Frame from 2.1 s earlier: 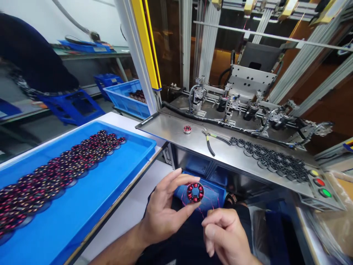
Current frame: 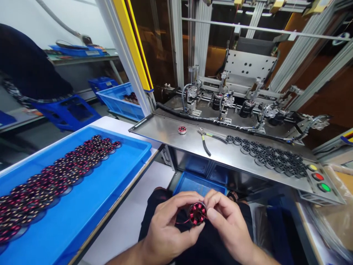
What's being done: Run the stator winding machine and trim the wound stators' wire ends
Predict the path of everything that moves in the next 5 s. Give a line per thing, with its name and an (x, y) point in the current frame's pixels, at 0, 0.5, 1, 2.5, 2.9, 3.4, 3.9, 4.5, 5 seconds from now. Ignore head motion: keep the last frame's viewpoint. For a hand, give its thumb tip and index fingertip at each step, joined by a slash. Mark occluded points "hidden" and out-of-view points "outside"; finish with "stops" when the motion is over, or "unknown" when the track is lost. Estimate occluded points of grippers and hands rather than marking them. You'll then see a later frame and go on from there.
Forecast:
red-wound stator: (197, 213) (194, 211) (199, 218) (196, 213) (195, 215) (201, 216) (197, 205) (199, 215) (198, 216)
left hand: (200, 221)/(202, 203) (199, 224)/(200, 201) (206, 241)/(205, 206) (197, 206)/(202, 201) (200, 206)/(201, 208) (204, 236)/(206, 207) (202, 218)/(200, 196) (204, 230)/(204, 205) (200, 228)/(204, 205)
right hand: (209, 210)/(210, 217) (212, 229)/(221, 203) (209, 217)/(207, 224) (209, 207)/(210, 217) (209, 209)/(211, 220) (214, 208)/(214, 219) (213, 233)/(218, 216) (214, 211)/(215, 223) (216, 214)/(213, 209)

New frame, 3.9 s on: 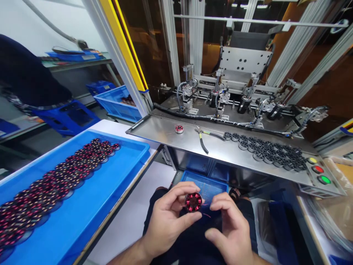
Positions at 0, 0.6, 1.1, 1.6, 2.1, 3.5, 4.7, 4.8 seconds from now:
red-wound stator: (193, 202) (194, 211) (193, 213) (191, 216) (196, 227) (191, 218) (205, 223) (206, 217)
left hand: (199, 214)/(196, 193) (200, 227)/(198, 202) (196, 225)/(198, 202) (196, 224)/(196, 204) (203, 248)/(206, 217) (201, 233)/(185, 214) (197, 211)/(211, 231) (202, 219)/(213, 216)
right hand: (208, 229)/(213, 212) (210, 208)/(211, 219) (212, 211)/(208, 206) (207, 229)/(201, 232) (204, 260)/(199, 240) (208, 219)/(202, 231) (222, 231)/(216, 234) (223, 230)/(215, 233)

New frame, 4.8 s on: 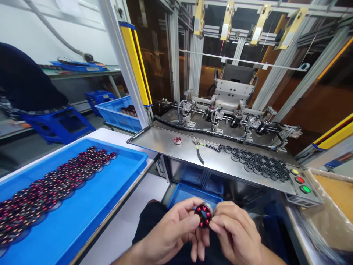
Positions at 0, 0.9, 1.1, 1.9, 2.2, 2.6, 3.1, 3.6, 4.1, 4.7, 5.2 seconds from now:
red-wound stator: (203, 216) (203, 219) (204, 221) (200, 213) (199, 220) (197, 217) (202, 220) (202, 206) (198, 207) stops
left hand: (200, 217)/(209, 217) (203, 227)/(205, 214) (201, 228)/(207, 216) (203, 229)/(201, 209) (200, 234)/(189, 208) (198, 231)/(189, 202) (194, 253)/(195, 246) (200, 222)/(204, 201) (195, 222)/(208, 204) (192, 215)/(198, 202) (197, 219)/(198, 202)
right hand: (217, 223)/(211, 227) (220, 229)/(220, 219) (214, 237)/(218, 206) (213, 217)/(209, 223) (208, 213)/(207, 224) (204, 213)/(204, 222) (212, 211)/(208, 218) (221, 209)/(213, 212) (218, 209)/(211, 216) (212, 207)/(206, 215) (214, 202)/(211, 210)

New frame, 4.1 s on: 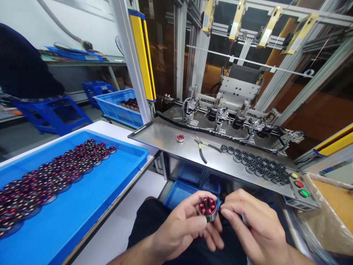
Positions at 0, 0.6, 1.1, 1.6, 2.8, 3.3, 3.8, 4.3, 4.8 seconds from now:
red-wound stator: (207, 208) (206, 208) (206, 206) (196, 193) hidden hidden (172, 218) (186, 222) (176, 201)
left hand: (205, 223)/(216, 205) (202, 217)/(207, 203) (205, 221)/(206, 203) (194, 208)/(195, 188) unknown
right hand: (229, 212)/(222, 219) (222, 209)/(217, 218) (224, 204)/(220, 212) (204, 208)/(196, 221) unknown

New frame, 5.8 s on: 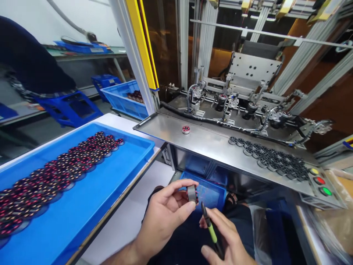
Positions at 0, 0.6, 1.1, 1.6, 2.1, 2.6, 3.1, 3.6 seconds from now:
red-wound stator: (192, 194) (195, 199) (193, 206) (194, 209) (196, 213) (197, 211) (198, 206) (196, 210)
green and black wire cutters: (211, 230) (212, 229) (210, 232) (213, 229) (212, 231) (221, 223) (220, 232) (219, 242)
left hand: (194, 203)/(195, 185) (196, 208)/(196, 189) (189, 209)/(194, 201) (191, 214)/(196, 205) (192, 220)/(199, 212) (193, 222)/(199, 215) (188, 213)/(202, 209) (188, 217)/(191, 210)
right hand: (205, 248)/(206, 212) (212, 237)/(204, 212) (213, 243)/(203, 212) (215, 238)/(208, 208) (214, 241)/(207, 209) (219, 242)/(214, 206) unknown

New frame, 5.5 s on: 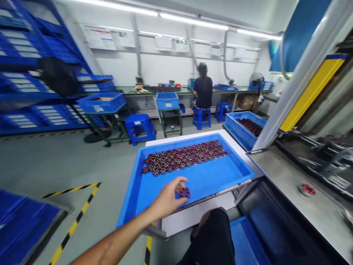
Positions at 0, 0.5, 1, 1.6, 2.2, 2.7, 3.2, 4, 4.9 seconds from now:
red-wound stator: (184, 193) (151, 173) hidden hidden hidden hidden hidden hidden hidden
red-wound stator: (307, 190) (307, 190) (307, 190) (312, 195) outside outside outside outside outside
left hand: (187, 203)/(189, 185) (154, 178)/(155, 172) (188, 169)/(191, 161) (334, 199)/(333, 193) outside outside outside outside outside

